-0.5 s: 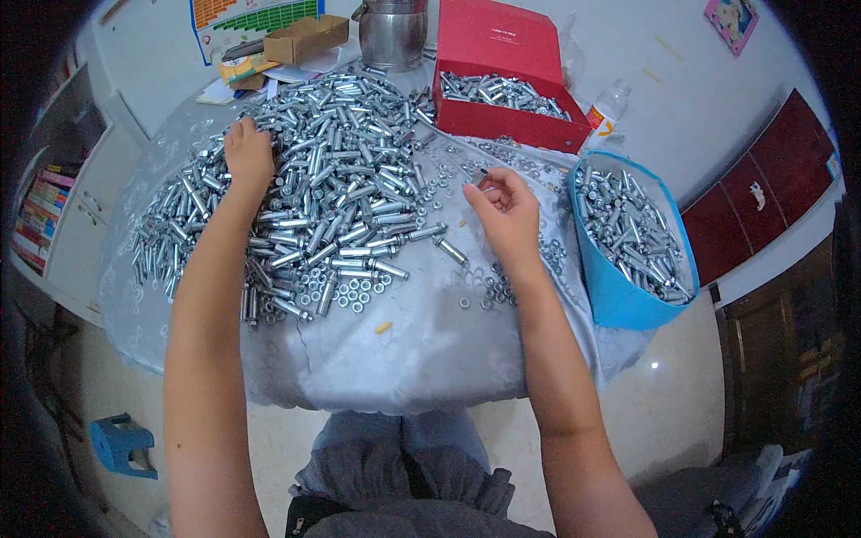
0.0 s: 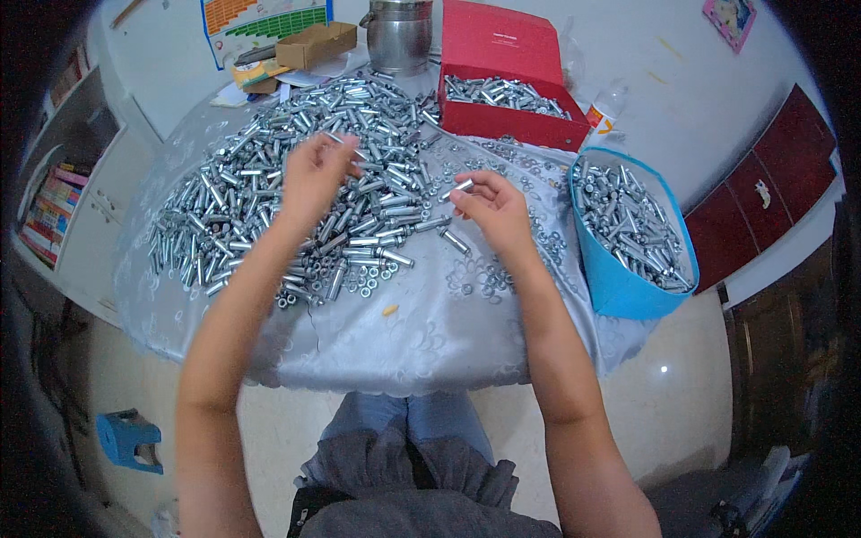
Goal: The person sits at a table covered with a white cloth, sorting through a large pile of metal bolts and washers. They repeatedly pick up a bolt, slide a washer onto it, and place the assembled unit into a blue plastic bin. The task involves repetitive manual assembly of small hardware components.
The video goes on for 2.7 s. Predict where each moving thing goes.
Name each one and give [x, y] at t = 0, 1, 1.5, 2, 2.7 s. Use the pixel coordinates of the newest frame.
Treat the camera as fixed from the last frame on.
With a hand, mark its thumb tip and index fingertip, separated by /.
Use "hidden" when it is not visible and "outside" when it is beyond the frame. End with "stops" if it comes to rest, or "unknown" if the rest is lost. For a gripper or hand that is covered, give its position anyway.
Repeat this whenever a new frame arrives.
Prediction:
silver metal bolt: [344, 145] [395, 210] [399, 217] [409, 220] [422, 225]
silver metal sleeve: [459, 188] [426, 220] hidden hidden hidden
left hand: [344, 141]/[346, 146] [414, 207]/[411, 216] [425, 206]/[423, 222] [430, 212]/[428, 234] [416, 222]/[418, 235]
right hand: [451, 195]/[454, 179] [436, 223]/[434, 209] [407, 247]/[403, 219] [426, 240]/[422, 225] [495, 209]/[501, 200]

